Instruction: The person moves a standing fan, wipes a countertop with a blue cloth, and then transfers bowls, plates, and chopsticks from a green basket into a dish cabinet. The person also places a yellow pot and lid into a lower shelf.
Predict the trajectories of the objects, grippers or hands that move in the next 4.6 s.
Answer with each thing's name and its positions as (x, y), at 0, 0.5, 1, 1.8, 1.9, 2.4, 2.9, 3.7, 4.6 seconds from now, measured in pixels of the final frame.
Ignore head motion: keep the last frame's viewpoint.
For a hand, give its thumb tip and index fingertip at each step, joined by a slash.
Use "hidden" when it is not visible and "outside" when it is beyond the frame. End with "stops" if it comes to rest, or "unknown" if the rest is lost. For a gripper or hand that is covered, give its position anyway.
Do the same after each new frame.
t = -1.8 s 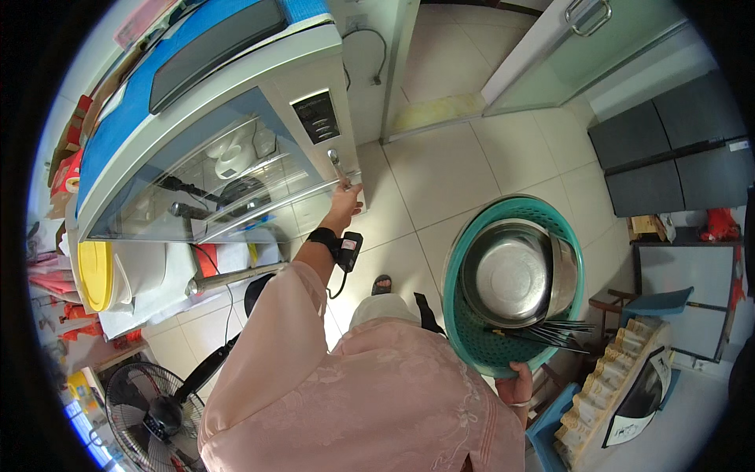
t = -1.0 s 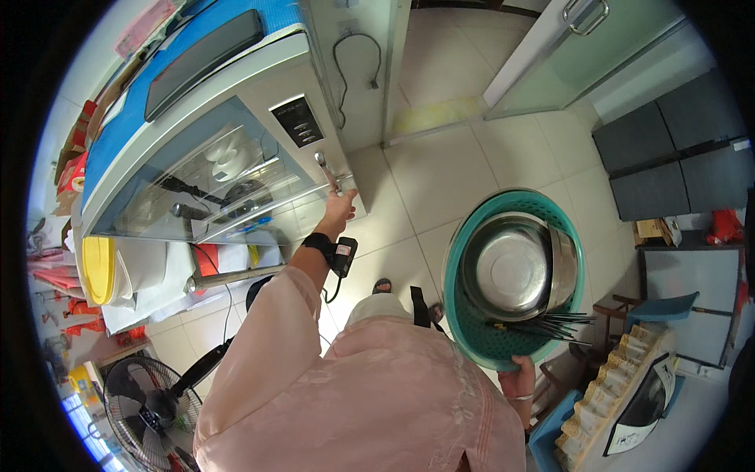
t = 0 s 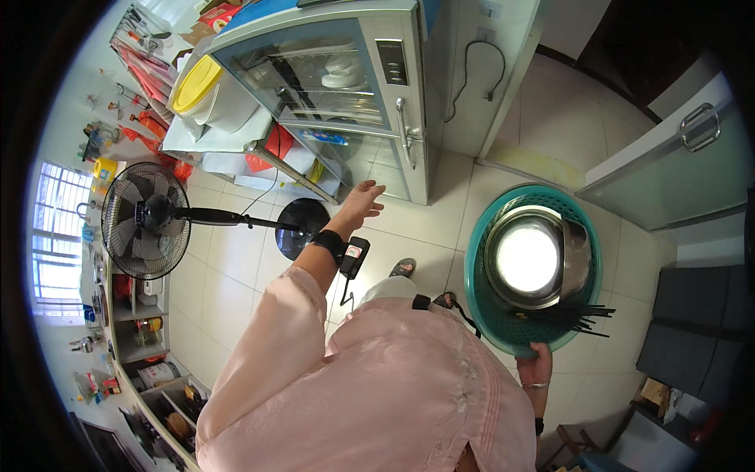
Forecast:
green plastic basket: (533, 270) (535, 268) (531, 272) (441, 255) (419, 253) (354, 235) (364, 226) (376, 221) (384, 221)
lower glass cabinet door: (360, 162) (360, 162) (365, 161) (304, 195) (299, 195) (293, 196) (289, 181) stops
bunch of black chopsticks: (566, 316) (569, 330) (558, 334) (504, 268) (483, 260) (409, 236) (407, 222) (406, 211) (407, 213)
steel basin: (572, 257) (581, 261) (575, 265) (458, 230) (432, 227) (363, 217) (363, 212) (372, 212) (378, 213)
steel basin: (526, 257) (533, 256) (531, 262) (424, 252) (403, 251) (341, 237) (353, 232) (370, 229) (379, 227)
left hand: (383, 187)/(374, 184) (411, 151)/(404, 150) (417, 163)/(415, 159) (270, 232)/(265, 235) (261, 234)/(255, 237) (255, 245)/(242, 237) (331, 348)/(322, 354) (350, 220)/(350, 220) (322, 187)/(322, 186)
right hand: (532, 346)/(533, 332) (525, 358)/(533, 337) (517, 365)/(528, 344) (491, 314)/(487, 302) (472, 308)/(468, 296) (400, 281)/(400, 273) (409, 257)/(408, 255) (412, 236)/(412, 235) (418, 223)/(426, 225)

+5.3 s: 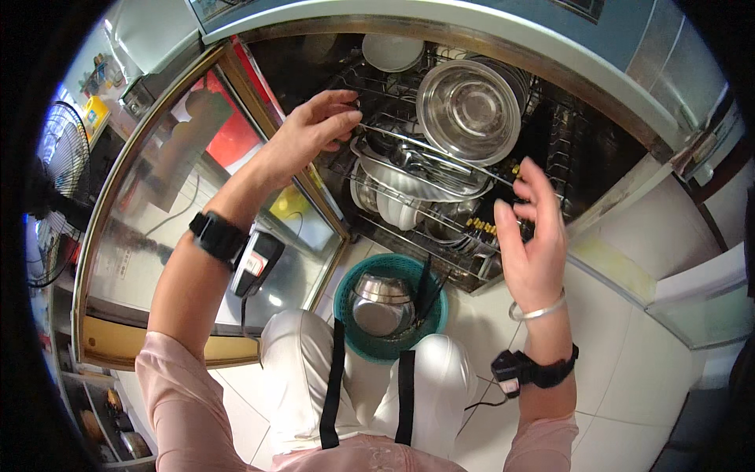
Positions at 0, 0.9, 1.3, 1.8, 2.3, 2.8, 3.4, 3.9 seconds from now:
stack of steel basins: (468, 111) (460, 137) (473, 161) (489, 195) (486, 192) (486, 123) (480, 124) (529, 163)
white ceramic dish: (393, 50) (390, 66) (389, 71) (399, 86) (475, 107) hidden hidden hidden
left hand: (354, 115)/(353, 99) (373, 58)/(375, 57) (380, 58)/(377, 52) (379, 74)/(382, 61) (446, 91)/(451, 65) (438, 116)/(446, 95) (432, 131)/(426, 110) (384, 205)/(387, 180)
right hand: (500, 212)/(525, 170) (498, 171)/(505, 167) (511, 178)/(518, 172) (519, 208)/(532, 205) (525, 228)/(533, 234) (527, 142)/(529, 147) (488, 217)/(507, 215) (472, 226)/(480, 232)

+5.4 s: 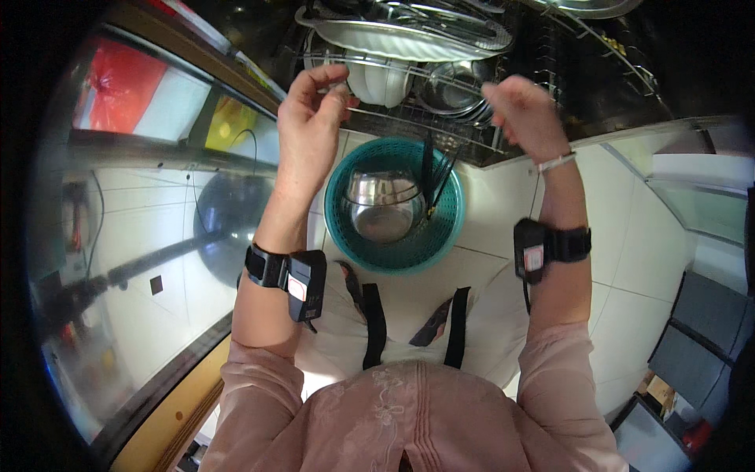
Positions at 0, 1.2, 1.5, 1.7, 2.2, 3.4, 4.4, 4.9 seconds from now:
steel basin: (382, 189) (395, 157) (438, 190) (454, 196) (459, 209) (476, 207) (441, 133) (438, 115)
steel basin: (383, 221) (383, 221) (383, 221) (386, 208) (395, 224) (419, 235) (431, 129) (423, 109)
row of nested steel bowls: (454, 90) (454, 90) (454, 90) (454, 90) (454, 90) (454, 90) (454, 90) (469, 83)
left hand: (340, 87)/(347, 71) (333, 158)/(329, 142) (359, 188)/(350, 172) (373, 190)/(358, 177) (382, 210)/(369, 210) (426, 264)/(421, 255) (424, 167)/(423, 161) (427, 141)/(429, 137)
right hand: (484, 96)/(492, 107) (439, 164)/(445, 146) (473, 198)/(481, 170) (487, 202)/(493, 175) (481, 192)/(487, 187) (493, 189)/(501, 187) (453, 160)/(452, 149) (460, 125)/(465, 94)

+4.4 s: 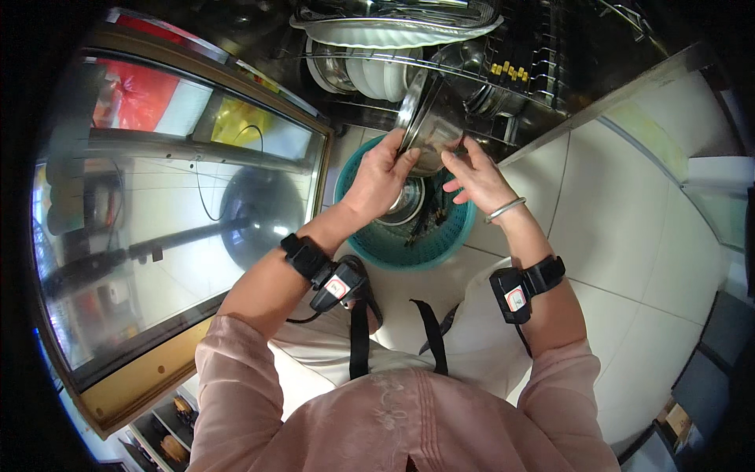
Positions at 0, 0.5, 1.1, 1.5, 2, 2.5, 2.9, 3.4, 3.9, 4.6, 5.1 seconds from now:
steel basin: (439, 124) (442, 109) (447, 111) (454, 90) (445, 76) (434, 76) stops
steel basin: (414, 116) (419, 101) (421, 104) (433, 83) (424, 75) (417, 75) stops
small steel bowl: (401, 201) (401, 201) (401, 201) (401, 201) (401, 201) (401, 201) (386, 186) (386, 161) (420, 165) (408, 165) (437, 172)
small steel bowl: hidden hidden hidden hidden hidden hidden (394, 210) (394, 210) (395, 199) (397, 181) (428, 172)
left hand: (416, 157)/(416, 152) (424, 133)/(428, 128) (431, 128)/(431, 127) (447, 96)/(444, 98) (403, 70)/(388, 68) (372, 200)/(372, 200) (363, 189)/(377, 197) (389, 167)/(395, 171) (391, 196)/(365, 195) (377, 154)/(390, 158) (429, 147)/(432, 149)
right hand: (448, 151)/(455, 141) (468, 119)/(473, 87) (483, 104)/(482, 99) (490, 108)/(490, 96) (469, 107)/(468, 76) (428, 169)/(430, 151) (416, 196)/(404, 162) (416, 184)/(406, 141) (449, 161)/(447, 138) (424, 170)/(416, 138) (440, 198)/(457, 140)

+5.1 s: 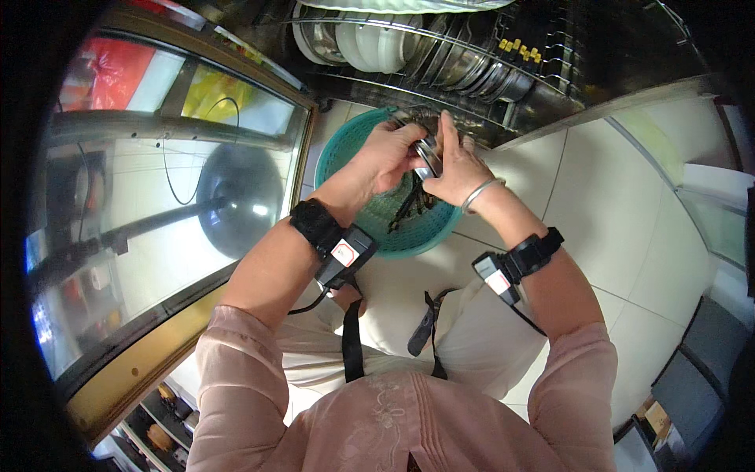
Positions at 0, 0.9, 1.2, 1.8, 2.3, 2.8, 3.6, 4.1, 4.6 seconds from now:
small steel bowl: (432, 153) (487, 157) (476, 122) (503, 87) (514, 75) stops
small steel bowl: (420, 153) (491, 155) (479, 121) (499, 83) (507, 73) stops
white bowl with green pattern: (378, 179) (378, 179) (378, 179) (378, 179) (375, 174) (389, 176) (398, 165) (438, 142) (433, 158)
row of nested steel bowls: (484, 73) (472, 55) (465, 44) (462, 59) stops
left hand: (423, 126)/(426, 129) (500, 103)/(521, 98) (472, 96)/(489, 86) (436, 107)/(443, 95) (365, 159)/(364, 169) (376, 165)/(380, 177) (388, 186)/(384, 142) (388, 176)/(370, 174) (385, 192)/(378, 195)
right hand: (431, 182)/(453, 120) (504, 175)/(527, 162) (482, 138)/(525, 140) (490, 98)/(522, 83) (391, 188)/(404, 178) (382, 190)/(414, 168) (416, 128)/(393, 163) (452, 146)/(454, 136) (446, 160)/(451, 144)

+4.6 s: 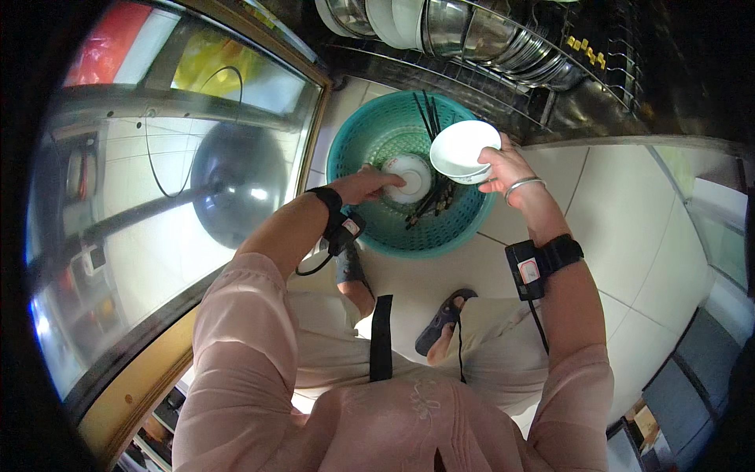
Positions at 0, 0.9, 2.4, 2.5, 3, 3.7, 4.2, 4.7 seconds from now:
white bowl with green pattern: (466, 152) (455, 175) (483, 133) (490, 132) (479, 146) (472, 168) (472, 170) (468, 146)
white bowl with red flowers: (407, 178) (435, 143) (482, 126) (489, 126) (479, 144) (472, 162) (472, 163) (467, 143)
small white patterned bowl: hidden (400, 178) (400, 178) (400, 178) (402, 193) (394, 195) (434, 144) (468, 135)
left hand: (403, 183)/(393, 186) (422, 170)/(406, 125) (422, 150)/(399, 115) (413, 158)/(383, 138) (415, 196)/(394, 166) (410, 191)/(401, 178) (438, 148)/(444, 139) (454, 173)/(449, 137)
right hand: (479, 156)/(482, 137) (471, 138)/(462, 161) (502, 139)/(501, 114) (508, 142)/(507, 116) (499, 153)/(497, 129) (493, 162)/(491, 142) (493, 158)/(490, 145) (481, 132)/(478, 112)

